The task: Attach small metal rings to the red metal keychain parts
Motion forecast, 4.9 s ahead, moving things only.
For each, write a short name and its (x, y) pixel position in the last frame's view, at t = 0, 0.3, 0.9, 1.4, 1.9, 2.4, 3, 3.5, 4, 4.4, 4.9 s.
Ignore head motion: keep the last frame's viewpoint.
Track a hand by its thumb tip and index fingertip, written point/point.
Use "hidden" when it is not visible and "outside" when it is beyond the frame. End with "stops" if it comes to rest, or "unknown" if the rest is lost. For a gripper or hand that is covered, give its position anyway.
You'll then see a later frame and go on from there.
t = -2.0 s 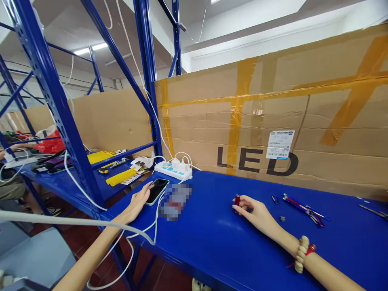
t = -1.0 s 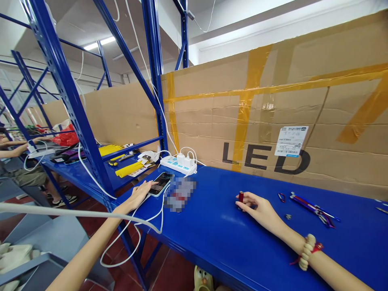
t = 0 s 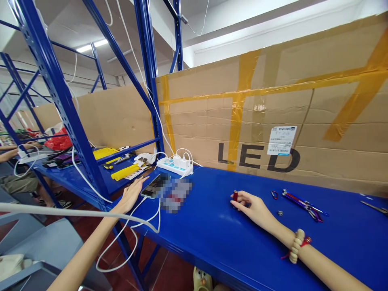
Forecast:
red metal keychain barrel: (235, 196) (236, 197) (237, 196) (239, 195) (240, 194) (241, 195) (249, 192) (250, 191) (248, 197) stops
left hand: (141, 181)/(148, 176) (136, 185)/(144, 179) (116, 193)/(134, 187) (135, 185)/(141, 185) (144, 181)/(147, 177) (140, 188)/(144, 179) (147, 192)/(148, 182) (136, 191)/(136, 180) (141, 188)/(141, 179) (140, 195)/(142, 186) (151, 192)/(151, 182)
right hand: (232, 202)/(232, 199) (233, 201)/(232, 199) (234, 201)/(234, 197) (237, 199)/(235, 193) (238, 196)/(235, 195) (239, 199)/(237, 196) (247, 195)/(243, 185) (250, 194)/(243, 186) (246, 198)/(243, 192) (247, 196)/(243, 189) (247, 196)/(243, 189)

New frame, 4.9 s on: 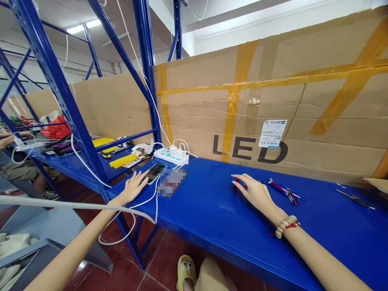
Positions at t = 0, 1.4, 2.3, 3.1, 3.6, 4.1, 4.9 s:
red metal keychain barrel: (236, 184) (235, 184) (235, 183) (235, 180) (234, 177) (240, 181) (244, 184)
small silver metal ring: (263, 197) (263, 197) (263, 197) (263, 197) (257, 192) (244, 181) (247, 184)
left hand: (147, 178)/(148, 170) (146, 172)/(153, 172) (242, 278)/(245, 266) (243, 183)/(242, 184) (240, 178)/(237, 181) (244, 183)/(244, 186) (244, 185)/(246, 188)
right hand: (235, 182)/(232, 176) (234, 181)/(232, 176) (235, 182)/(232, 180) (255, 181)/(258, 184) (256, 189)/(257, 191) (246, 179)/(245, 181) (246, 184)/(248, 190)

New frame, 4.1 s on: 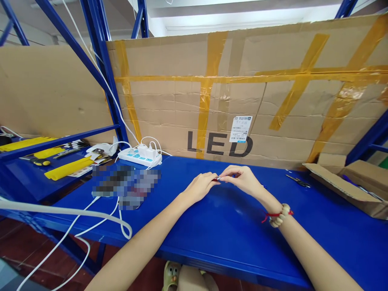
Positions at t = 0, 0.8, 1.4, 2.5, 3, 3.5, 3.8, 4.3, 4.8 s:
right hand: (220, 178)/(220, 179) (221, 182)/(223, 187) (218, 180)/(224, 189) (221, 176)/(218, 176) (222, 176)/(219, 178) (221, 177)/(218, 180) (221, 177)/(219, 180) (220, 177)/(221, 180) (219, 179)/(222, 183)

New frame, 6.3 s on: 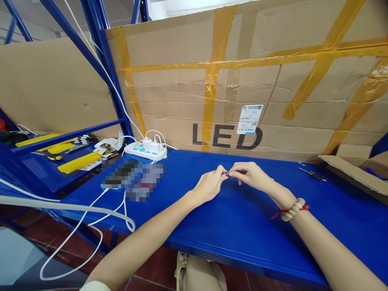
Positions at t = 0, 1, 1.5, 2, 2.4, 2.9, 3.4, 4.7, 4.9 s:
small silver metal ring: (227, 174) (226, 171) (223, 167) (224, 169) (224, 169) (225, 169) stops
left hand: (226, 176)/(226, 176) (224, 173)/(225, 176) (221, 169)/(222, 170) (222, 171)/(222, 171) (222, 171)/(222, 170) (223, 172)/(224, 170) stops
right hand: (228, 173)/(229, 179) (225, 172)/(229, 181) (227, 170)/(225, 167) (229, 168)/(226, 168) (229, 168)/(226, 168) (231, 168)/(227, 169) (229, 169)/(226, 171) (226, 174)/(229, 177) (226, 174)/(227, 178)

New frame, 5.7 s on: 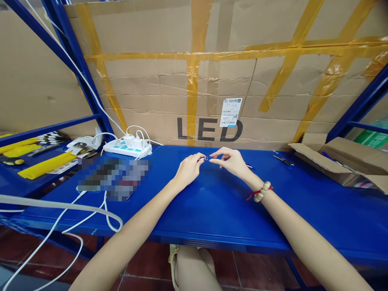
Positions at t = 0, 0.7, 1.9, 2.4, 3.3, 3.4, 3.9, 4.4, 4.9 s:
red metal keychain barrel: (204, 158) (205, 161) (204, 162) (205, 163) (205, 160) (206, 161) (206, 164) stops
small silver metal ring: (207, 158) (208, 161) (208, 162) (207, 163) (207, 160) (207, 160) (208, 163) stops
left hand: (203, 161)/(207, 160) (204, 162)/(207, 161) (206, 165)/(209, 162) (205, 165)/(209, 161) (205, 162)/(208, 161) (205, 163)/(208, 162) (206, 167)/(206, 167) stops
right hand: (210, 161)/(211, 157) (210, 162)/(210, 160) (207, 164)/(210, 166) (207, 164)/(208, 165) (209, 161)/(208, 159) (210, 162)/(208, 159) (210, 165)/(209, 162) (209, 167)/(211, 167) (208, 165)/(210, 165)

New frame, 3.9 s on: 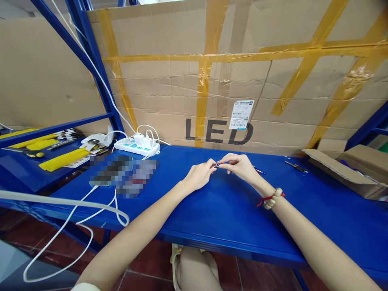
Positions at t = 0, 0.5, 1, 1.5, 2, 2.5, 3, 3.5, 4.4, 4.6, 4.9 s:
left hand: (215, 169)/(215, 169) (215, 171)/(214, 172) (215, 170)/(215, 170) (214, 168)/(219, 164) (211, 162)/(215, 159) (213, 162)/(216, 161) (214, 166)/(216, 166) (214, 167)/(215, 166) (215, 169)/(218, 167) stops

